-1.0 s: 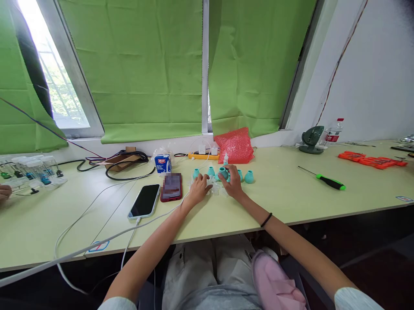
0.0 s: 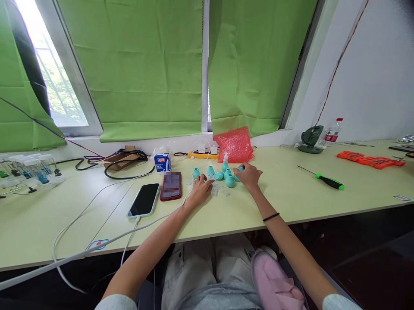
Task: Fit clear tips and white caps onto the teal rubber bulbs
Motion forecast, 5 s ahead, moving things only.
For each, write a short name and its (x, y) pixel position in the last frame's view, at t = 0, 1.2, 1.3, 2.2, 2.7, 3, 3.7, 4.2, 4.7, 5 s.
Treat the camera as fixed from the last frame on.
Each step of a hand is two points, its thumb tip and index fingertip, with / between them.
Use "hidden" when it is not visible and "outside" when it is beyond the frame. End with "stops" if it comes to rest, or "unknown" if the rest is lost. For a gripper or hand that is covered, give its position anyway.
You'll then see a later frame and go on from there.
teal rubber bulb: (226, 167) (226, 167) (226, 167) (219, 161) (216, 157) (212, 175) stops
left hand: (212, 185)/(215, 180) (217, 189)/(217, 178) (217, 189)/(216, 180) (214, 187)/(214, 179) (212, 179)/(210, 170) (212, 179)/(213, 175) (203, 169)/(205, 173) (208, 173)/(207, 171) (206, 174)/(207, 174) (206, 175)/(207, 175)

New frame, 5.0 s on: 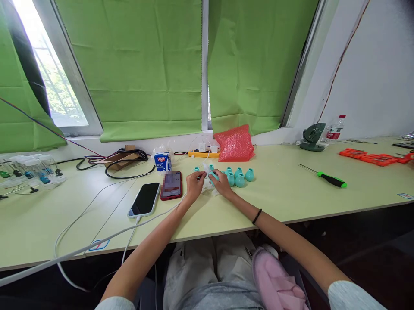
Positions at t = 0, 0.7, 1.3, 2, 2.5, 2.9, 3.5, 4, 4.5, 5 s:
teal rubber bulb: (214, 177) (215, 177) (217, 173) (217, 176) (222, 169) (216, 174) (212, 181) (213, 178) (211, 177) (195, 166)
left hand: (206, 174)/(208, 174) (206, 175)/(208, 175) (208, 172)/(208, 174) (209, 172)/(208, 176) (207, 177)/(208, 179) (207, 180)/(209, 179) (202, 167)/(198, 179) (208, 179)/(204, 180) (200, 169)/(204, 173) (187, 160)/(189, 166)
right hand: (209, 174)/(208, 175) (210, 174)/(210, 178) (212, 172)/(212, 174) (212, 172)/(212, 177) (216, 169)/(216, 168) (210, 176)/(210, 170) (206, 184)/(205, 180) (207, 180)/(209, 176) (205, 179)/(208, 179) (201, 219)/(189, 206)

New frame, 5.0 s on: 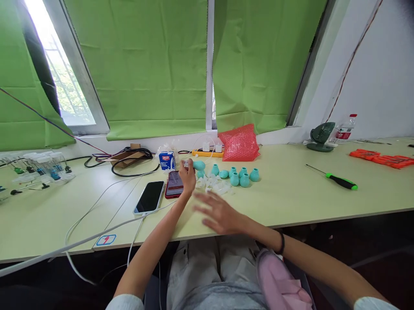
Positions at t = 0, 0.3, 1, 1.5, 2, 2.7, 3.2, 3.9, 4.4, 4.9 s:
teal rubber bulb: (199, 165) (202, 167) (203, 169) (204, 170) (217, 182) (217, 185) (233, 171) (258, 167) stops
left hand: (192, 159)/(193, 165) (196, 161)/(195, 167) (197, 162)/(197, 168) (197, 162)/(197, 168) (212, 168)/(211, 175) (216, 173)/(208, 186) (214, 176)/(211, 181) (213, 182)/(215, 178) stops
right hand: (205, 218)/(194, 204) (212, 215)/(202, 201) (210, 190)/(201, 183) (211, 188)/(205, 186) (212, 185)/(213, 173) (213, 186)/(213, 186) (227, 171)/(229, 167) (260, 164)/(260, 163) (256, 164)/(257, 163) (224, 177)/(219, 170)

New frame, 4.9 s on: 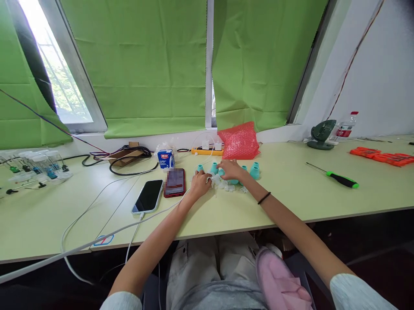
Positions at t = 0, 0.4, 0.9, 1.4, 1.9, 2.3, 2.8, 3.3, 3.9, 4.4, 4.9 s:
teal rubber bulb: (222, 172) (221, 165) (228, 157) (221, 166) (222, 169) stops
right hand: (224, 175)/(218, 168) (224, 169)/(220, 162) (230, 163)/(227, 154) (222, 168)/(220, 160) (226, 170)/(220, 164) (224, 172)/(219, 165) (224, 173)/(219, 167) (222, 172)/(221, 171) (223, 172)/(220, 167) (222, 172)/(221, 167) (214, 180)/(212, 173)

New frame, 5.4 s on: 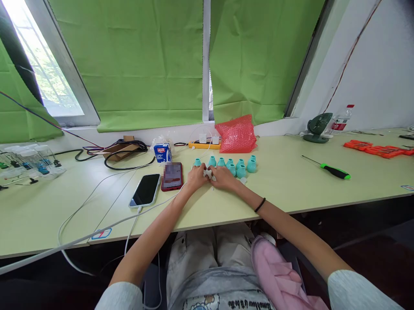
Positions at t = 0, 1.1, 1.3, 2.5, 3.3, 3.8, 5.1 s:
left hand: (205, 176)/(207, 169) (207, 171)/(206, 165) (206, 169)/(205, 165) (211, 171)/(208, 170) (212, 178)/(212, 170) (214, 176)/(212, 169) (211, 168)/(215, 165)
right hand: (211, 178)/(209, 171) (213, 177)/(212, 178) (214, 174)/(212, 174) (216, 191)/(212, 189) (213, 172)/(213, 175) (211, 173)/(213, 176) (212, 169)/(214, 171)

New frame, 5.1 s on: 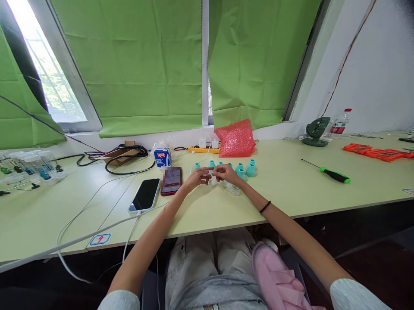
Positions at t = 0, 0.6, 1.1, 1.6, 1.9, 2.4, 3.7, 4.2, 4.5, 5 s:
left hand: (210, 172)/(215, 169) (209, 172)/(214, 172) (207, 172)/(214, 173) (209, 173)/(212, 174) (209, 173)/(212, 174) (208, 173)/(208, 176) (209, 170)/(210, 172) stops

